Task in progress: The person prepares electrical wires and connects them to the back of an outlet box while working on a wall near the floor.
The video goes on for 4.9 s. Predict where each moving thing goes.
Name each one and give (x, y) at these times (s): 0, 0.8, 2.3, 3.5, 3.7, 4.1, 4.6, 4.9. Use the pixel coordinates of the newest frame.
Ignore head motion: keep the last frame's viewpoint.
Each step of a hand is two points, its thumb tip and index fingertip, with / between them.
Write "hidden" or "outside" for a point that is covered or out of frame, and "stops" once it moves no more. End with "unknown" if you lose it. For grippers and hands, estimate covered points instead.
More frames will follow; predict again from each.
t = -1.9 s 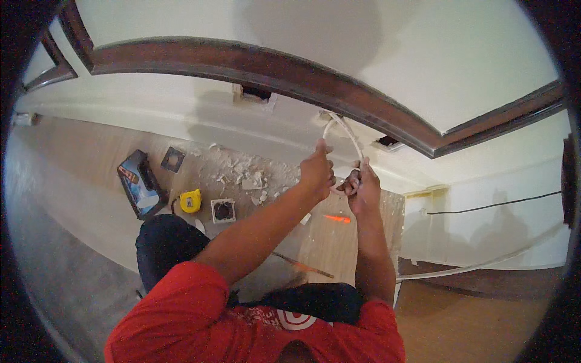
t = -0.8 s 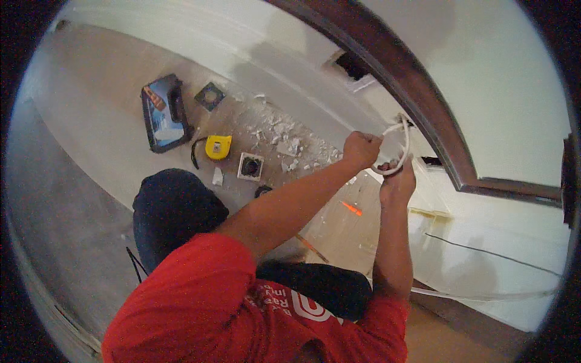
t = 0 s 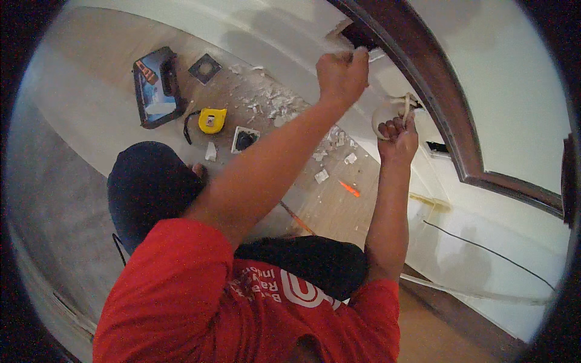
white electrical cable: (403, 116) (407, 120) (378, 120) (373, 117) (371, 115) (377, 118) (339, 29) (343, 32)
left hand: (363, 57)/(364, 68) (365, 40)/(366, 34) (368, 40)/(376, 51) (376, 27)/(375, 36) (366, 40)/(362, 40) (375, 47)/(375, 57) (339, 39)/(335, 45) (329, 35)/(332, 35)
right hand: (413, 114)/(402, 112) (419, 123)/(407, 118) (411, 132)/(403, 123) (407, 129)/(402, 124) (406, 125)/(402, 120) (410, 131)/(401, 123) (411, 99)/(404, 97) (406, 120)/(400, 105)

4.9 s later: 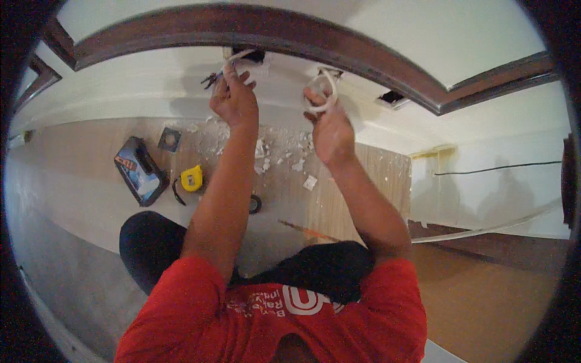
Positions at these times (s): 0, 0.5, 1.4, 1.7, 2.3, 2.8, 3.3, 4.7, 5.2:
white electrical cable: (236, 57) (243, 58) (231, 57) (217, 60) (232, 68) (229, 67) (222, 76) (211, 73) (206, 70)
left hand: (227, 67)/(235, 64) (221, 68)/(229, 65) (208, 76)/(211, 71) (193, 80)/(200, 75) (214, 113)/(219, 114) (212, 85)/(212, 75) (212, 93)/(211, 104) (202, 88)/(200, 94) (174, 93)/(177, 101)
right hand: (336, 94)/(326, 84) (336, 95)/(332, 86) (334, 101)/(341, 85) (329, 81)/(332, 81) (325, 98)/(331, 79) (325, 98)/(323, 83) (321, 76)/(319, 78) (328, 89)/(323, 86) (324, 76)/(322, 80)

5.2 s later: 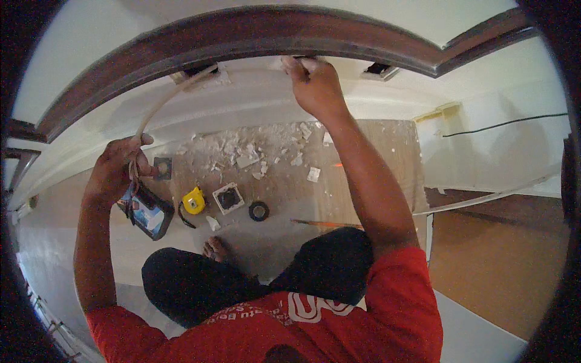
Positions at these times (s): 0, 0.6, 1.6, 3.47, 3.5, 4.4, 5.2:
white electrical cable: (159, 105) (159, 109) (164, 114) (138, 112) (136, 116) (206, 117) (213, 125)
left hand: (135, 143)/(146, 144) (132, 143)/(141, 144) (124, 172)/(130, 168) (119, 166)/(124, 123) (130, 167)/(126, 126) (231, 173)/(235, 162) (242, 193)/(232, 178)
right hand: (293, 64)/(293, 68) (303, 75)/(305, 78) (310, 69)/(313, 67) (315, 86)/(310, 69) (315, 87)/(311, 70) (326, 92)/(317, 73) (294, 63)/(301, 63)

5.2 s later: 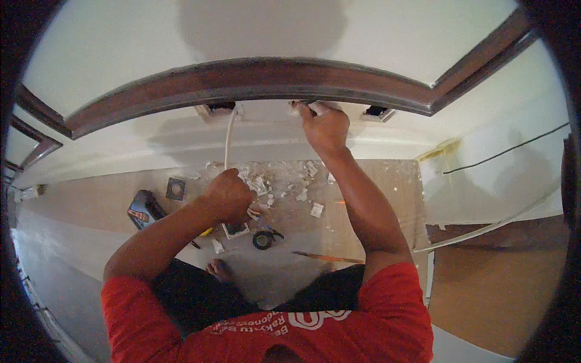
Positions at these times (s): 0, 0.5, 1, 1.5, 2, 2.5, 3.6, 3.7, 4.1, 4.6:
white electrical cable: (227, 154) (237, 157) (205, 149) (227, 152) (223, 131) (198, 132) (195, 111) (188, 114) (187, 114) (179, 120)
left hand: (247, 218)/(239, 204) (271, 213)/(269, 196) (212, 141)/(222, 152) (226, 182)/(231, 171) (212, 145)/(225, 133) (192, 136)/(202, 114) (189, 123)/(184, 110) (183, 121)/(178, 110) (182, 127)/(182, 117) (179, 127)/(187, 118)
right hand: (300, 105)/(307, 106) (303, 115)/(306, 107) (320, 124)/(320, 120) (324, 133)/(328, 138) (308, 142)/(312, 141) (287, 152)/(288, 149) (216, 120)/(214, 105) (206, 119)/(205, 106) (205, 117)/(209, 103) (224, 132)/(226, 113)

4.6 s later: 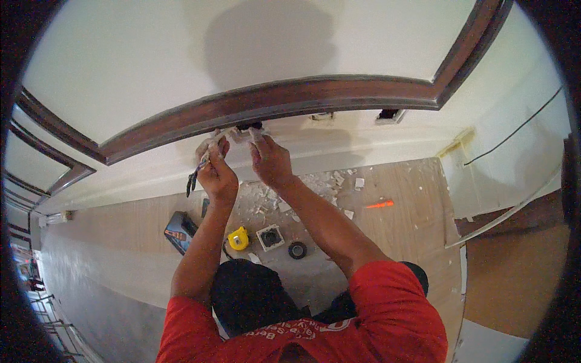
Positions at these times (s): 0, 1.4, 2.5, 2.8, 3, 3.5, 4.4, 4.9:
white electrical cable: (212, 142) (242, 153) (257, 132) (254, 132) (251, 132) (249, 130) (250, 133) (245, 131)
left hand: (213, 148)/(220, 140) (248, 145)/(247, 135) (258, 141)/(249, 123) (251, 139)/(251, 124) (241, 140)/(245, 122) (244, 138)/(246, 128) (253, 153)/(238, 137) (252, 148)/(240, 139)
right hand: (254, 150)/(253, 133) (267, 160)/(263, 153) (316, 191)/(317, 187) (316, 189)/(318, 186) (318, 190)/(321, 187) (315, 189)/(317, 185) (320, 122)/(322, 118) (319, 124)/(318, 120)

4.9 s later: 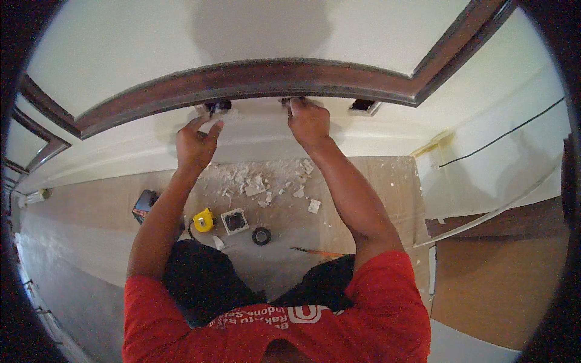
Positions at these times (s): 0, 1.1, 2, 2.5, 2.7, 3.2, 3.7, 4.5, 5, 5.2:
left hand: (221, 127)/(210, 119) (292, 139)/(279, 110) (294, 143)/(292, 105) (291, 146)/(284, 117) (297, 142)/(288, 114) (293, 105)/(286, 122) (290, 103)/(277, 113) (285, 104)/(271, 119) (290, 104)/(277, 120) (291, 103)/(279, 120)
right hand: (291, 109)/(291, 105) (304, 136)/(304, 115) (305, 141)/(304, 124) (303, 132)/(305, 111) (301, 131)/(304, 120) (301, 125)/(305, 125) (313, 127)/(315, 124) (343, 115)/(341, 114) (361, 99)/(356, 102) (361, 93)/(356, 98)

